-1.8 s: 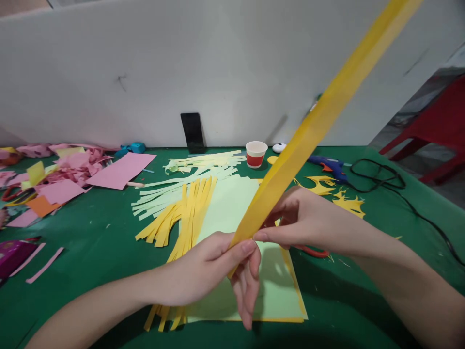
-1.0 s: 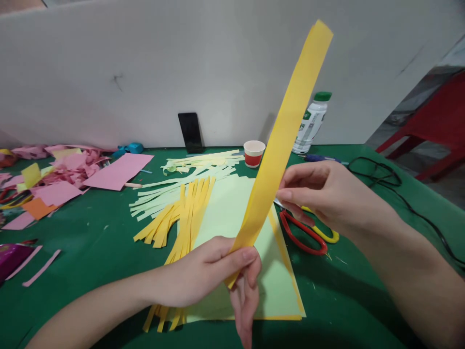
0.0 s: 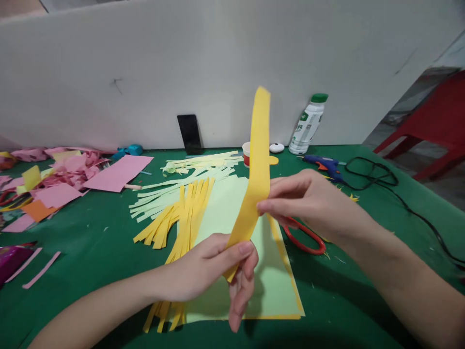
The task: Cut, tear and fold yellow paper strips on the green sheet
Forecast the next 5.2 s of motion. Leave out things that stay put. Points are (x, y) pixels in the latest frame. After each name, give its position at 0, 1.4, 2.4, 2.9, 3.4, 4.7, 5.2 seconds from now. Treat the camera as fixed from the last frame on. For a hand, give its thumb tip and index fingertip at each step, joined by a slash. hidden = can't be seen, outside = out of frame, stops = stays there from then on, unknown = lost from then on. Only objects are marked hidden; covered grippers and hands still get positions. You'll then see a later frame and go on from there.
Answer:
long folded yellow paper strip: (259, 184) (237, 190) (205, 206) (187, 191) (225, 224) (248, 215) (253, 211)
left hand: (259, 243)/(246, 283) (254, 232)/(254, 271) (208, 189)/(232, 188) (188, 170)/(205, 169) (222, 196)/(254, 204) (250, 234)/(252, 257) (250, 237)/(251, 265)
right hand: (253, 207)/(259, 220) (243, 204)/(267, 229) (218, 241)/(235, 257) (222, 239)/(234, 265) (239, 220)/(229, 227) (247, 230)/(241, 238) (275, 197)/(269, 196)

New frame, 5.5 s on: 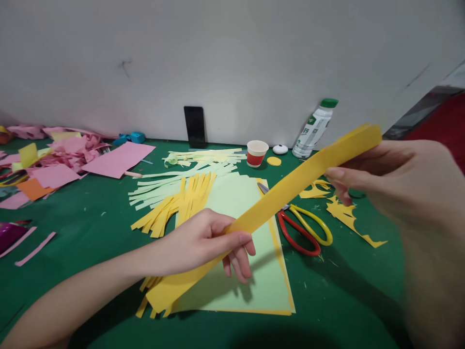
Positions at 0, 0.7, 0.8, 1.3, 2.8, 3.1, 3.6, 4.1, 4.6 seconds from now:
long folded yellow paper strip: (263, 209) (257, 192) (262, 190) (279, 178) (304, 161) (301, 150) (310, 155) (287, 164) (305, 161)
left hand: (255, 236)/(253, 265) (250, 221)/(253, 243) (250, 223)/(252, 243) (248, 224)/(248, 246) (250, 230)/(247, 259) (251, 221)/(251, 237) (249, 224)/(247, 254) stops
right hand: (324, 173)/(319, 167) (295, 192)/(291, 188) (269, 208)/(269, 211) (255, 212)/(251, 218) (290, 179)/(288, 176) (259, 206)/(251, 208) (268, 200)/(257, 198) (257, 213)/(249, 216) (276, 192)/(272, 188)

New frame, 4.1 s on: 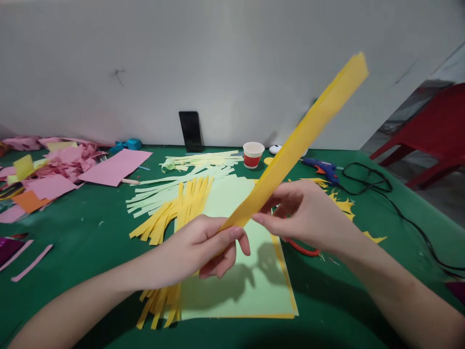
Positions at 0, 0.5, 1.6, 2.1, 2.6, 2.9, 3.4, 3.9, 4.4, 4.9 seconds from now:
long folded yellow paper strip: (280, 167) (298, 164) (278, 171) (282, 176) (295, 177) (287, 162) (289, 174) (276, 189) (240, 206) (258, 172)
left hand: (244, 229)/(243, 259) (245, 231)/(244, 262) (244, 228)/(241, 258) (245, 225)/(241, 253) (241, 220)/(235, 247) (241, 220)/(235, 246) (241, 224)/(235, 251) (243, 229)/(236, 260) (242, 215)/(257, 248) (238, 217)/(241, 200)
right hand: (253, 217)/(245, 220) (270, 195)/(266, 192) (276, 188)/(271, 186) (247, 223)/(249, 233) unknown

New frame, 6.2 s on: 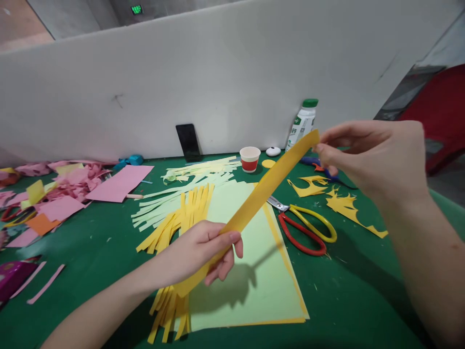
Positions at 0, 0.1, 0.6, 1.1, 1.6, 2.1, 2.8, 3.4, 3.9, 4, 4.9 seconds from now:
long folded yellow paper strip: (254, 202) (253, 204) (250, 197) (256, 192) (265, 198) (264, 191) (267, 183) (274, 191) (256, 207) (245, 197) (257, 164)
left hand: (242, 233)/(237, 262) (242, 234)/(239, 263) (240, 230)/(243, 256) (241, 230)/(242, 254) (243, 235)/(238, 265) (242, 233)/(238, 264) (240, 232)/(241, 258) (247, 238)/(242, 270) (245, 238)/(244, 269) (242, 229)/(244, 257) (236, 213)/(237, 230)
right hand: (317, 145)/(319, 147) (334, 128)/(336, 133) (239, 230)/(238, 240) (263, 198)/(258, 201) (311, 155)/(307, 154) (354, 126)/(351, 125) (246, 225)/(248, 232) (310, 159)/(306, 152) (351, 125)/(344, 125) (320, 146)/(312, 144) (243, 189)/(241, 191)

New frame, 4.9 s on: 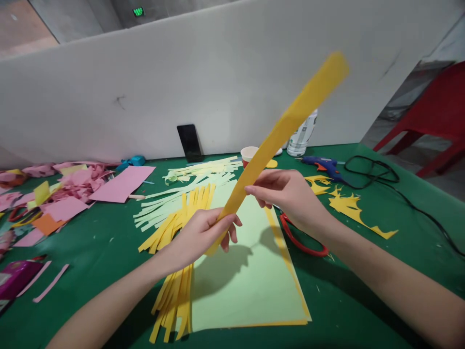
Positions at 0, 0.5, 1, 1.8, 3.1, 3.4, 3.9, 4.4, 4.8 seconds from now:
long folded yellow paper strip: (258, 165) (251, 175) (262, 172) (233, 176) (244, 187) (243, 193) (239, 191) (239, 206) (238, 210)
left hand: (237, 214)/(238, 231) (235, 218)/(233, 240) (234, 221)/(230, 245) (214, 200)/(232, 223) (232, 217)/(228, 232) (230, 213)/(232, 226) (239, 225)/(238, 232) (241, 225)/(237, 236) (227, 215)/(222, 237)
right hand: (244, 190)/(241, 192) (239, 216)/(234, 220) (269, 174)/(266, 173) (302, 147)/(298, 148) (244, 199)/(230, 185) (245, 203)/(231, 187) (234, 219)/(221, 206) (236, 223)/(223, 203) (237, 215)/(229, 214)

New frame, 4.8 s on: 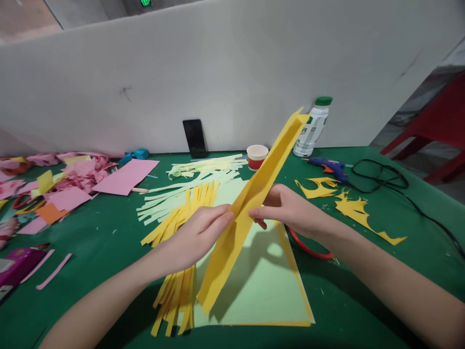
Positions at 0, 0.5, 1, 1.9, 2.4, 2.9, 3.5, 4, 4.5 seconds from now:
long folded yellow paper strip: (247, 207) (248, 213) (225, 181) (261, 205) (259, 219) (260, 219) (249, 196) (253, 208) (262, 213)
left hand: (236, 212)/(230, 234) (241, 228)/(210, 231) (195, 184)/(202, 165) (254, 211)/(257, 203) (253, 217)/(255, 218) (260, 229)/(258, 227) (242, 199)/(240, 209) (246, 209)/(238, 221) (248, 216)/(240, 225)
right hand: (246, 213)/(237, 211) (280, 163)/(280, 168) (281, 167)/(282, 191) (271, 217)/(283, 208) (273, 221)/(261, 232) (265, 215)/(264, 227) (321, 149)/(324, 157) (295, 173)/(287, 164) (283, 200)/(284, 211)

